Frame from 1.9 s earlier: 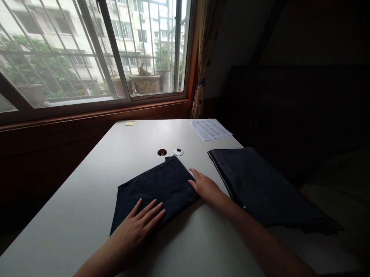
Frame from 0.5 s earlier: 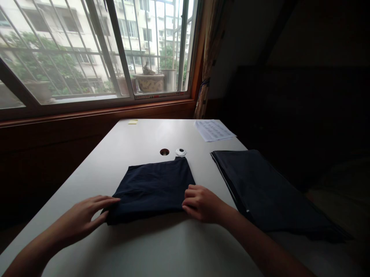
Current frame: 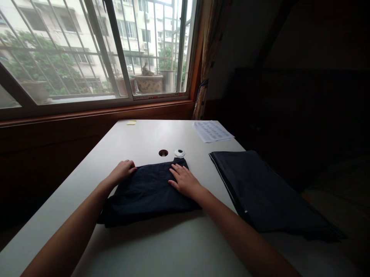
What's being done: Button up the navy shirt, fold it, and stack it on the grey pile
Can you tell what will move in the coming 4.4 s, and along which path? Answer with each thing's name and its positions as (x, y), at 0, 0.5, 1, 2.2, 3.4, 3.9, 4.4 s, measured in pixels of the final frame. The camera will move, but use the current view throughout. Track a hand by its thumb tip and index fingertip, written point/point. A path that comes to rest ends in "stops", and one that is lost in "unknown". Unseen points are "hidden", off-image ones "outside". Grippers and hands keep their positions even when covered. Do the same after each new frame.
left hand: (136, 168)/(134, 169) (129, 169)/(129, 167) (143, 192)/(144, 178) (150, 201)/(150, 185) (100, 210)/(101, 195) (159, 223)/(166, 200) (155, 199)/(163, 187)
right hand: (170, 181)/(170, 169) (168, 177)/(169, 166) (153, 202)/(155, 182) (174, 190)/(175, 174) (185, 173)/(184, 163) (185, 189)/(182, 183) (197, 182)/(195, 167)

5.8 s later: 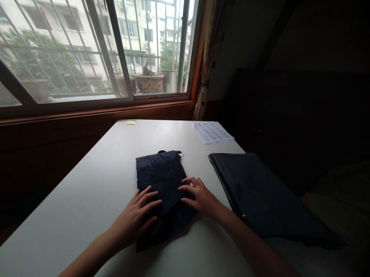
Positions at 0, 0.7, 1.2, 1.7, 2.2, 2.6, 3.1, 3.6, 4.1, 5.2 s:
folded navy shirt: (163, 192) (163, 194) (162, 194) (163, 194) (159, 212) (177, 204) (173, 204) (169, 198) (169, 197) (170, 200)
left hand: (152, 214)/(160, 202) (129, 235)/(154, 226) (133, 245)/(155, 227) (138, 233)/(151, 230) (117, 224)/(110, 204) (141, 162)/(137, 157) (144, 167)/(134, 162) (133, 187)/(128, 177) (142, 189)/(147, 184) (140, 189)/(137, 190)
right hand: (184, 200)/(180, 190) (201, 207)/(186, 200) (189, 198)/(181, 197) (190, 197)/(183, 197) (210, 188)/(204, 183) (191, 158)/(189, 154) (192, 253)/(188, 237) (205, 215)/(203, 220) (202, 207)/(196, 197) (213, 184)/(206, 175)

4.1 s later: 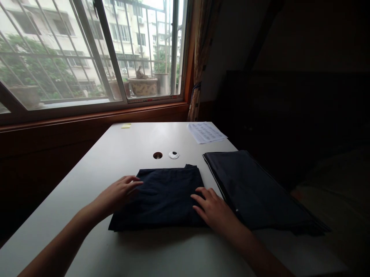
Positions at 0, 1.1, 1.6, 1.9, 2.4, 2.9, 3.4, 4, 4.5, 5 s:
folded navy shirt: (165, 197) (166, 201) (168, 205) (168, 206) (167, 205) (175, 207) (183, 209) (193, 212) (199, 215) (203, 216)
left hand: (138, 191)/(143, 186) (136, 192)/(134, 193) (137, 208)/(130, 219) (170, 197)/(176, 185) (163, 163)/(163, 156) (161, 167)/(161, 160) (162, 172)/(157, 162) (162, 186)/(155, 177) (167, 204)/(162, 186) (182, 203)/(170, 180)
right hand: (197, 205)/(192, 196) (208, 182)/(200, 174) (185, 162)/(188, 154) (187, 175)/(192, 165) (186, 190)/(188, 175) (196, 203)/(199, 184) (206, 211)/(205, 196) (221, 209)/(215, 192) (225, 206)/(217, 192) (225, 208)/(214, 187)

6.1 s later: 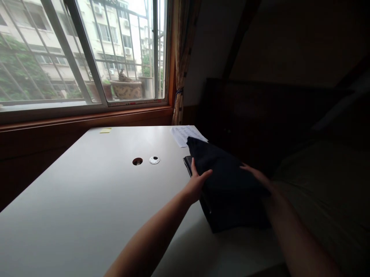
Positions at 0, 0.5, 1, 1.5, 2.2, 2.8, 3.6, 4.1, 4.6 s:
folded navy shirt: (224, 172) (231, 183) (229, 188) (228, 190) (229, 188) (228, 189) stops
left hand: (212, 169)/(194, 158) (219, 180)/(225, 168) (220, 219)/(222, 202) (200, 187)/(200, 188) (190, 164)/(186, 155) (236, 215)/(236, 198) (210, 173)/(204, 162) (208, 174)/(200, 163) (225, 195)/(218, 178)

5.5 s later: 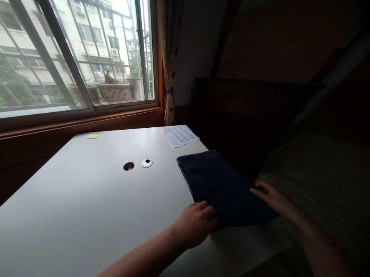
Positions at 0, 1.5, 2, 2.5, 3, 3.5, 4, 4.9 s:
left hand: (216, 223)/(212, 224) (210, 182)/(200, 168) (201, 168)/(196, 159) (195, 167)/(190, 158) (202, 171)/(197, 163) (216, 192)/(208, 176) (234, 222)/(229, 197) (196, 171)/(191, 162)
right hand: (251, 188)/(252, 189) (207, 162)/(207, 155) (207, 161)/(208, 154) (218, 159)/(220, 157) (211, 179)/(210, 168) (225, 179)/(223, 169) (236, 183)/(235, 172) (202, 161)/(200, 155)

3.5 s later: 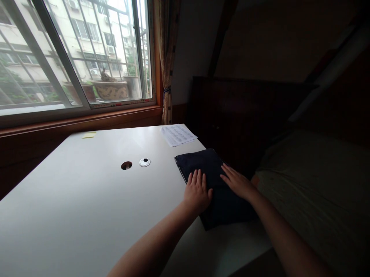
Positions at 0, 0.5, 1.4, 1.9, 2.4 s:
left hand: (214, 190)/(206, 175) (231, 219)/(226, 194) (194, 170)/(189, 160) (188, 171)/(180, 161) (163, 190)/(160, 176)
right hand: (222, 177)/(221, 167) (233, 181)/(233, 170) (200, 159)/(198, 154) (207, 155)/(207, 151) (197, 171)/(196, 163)

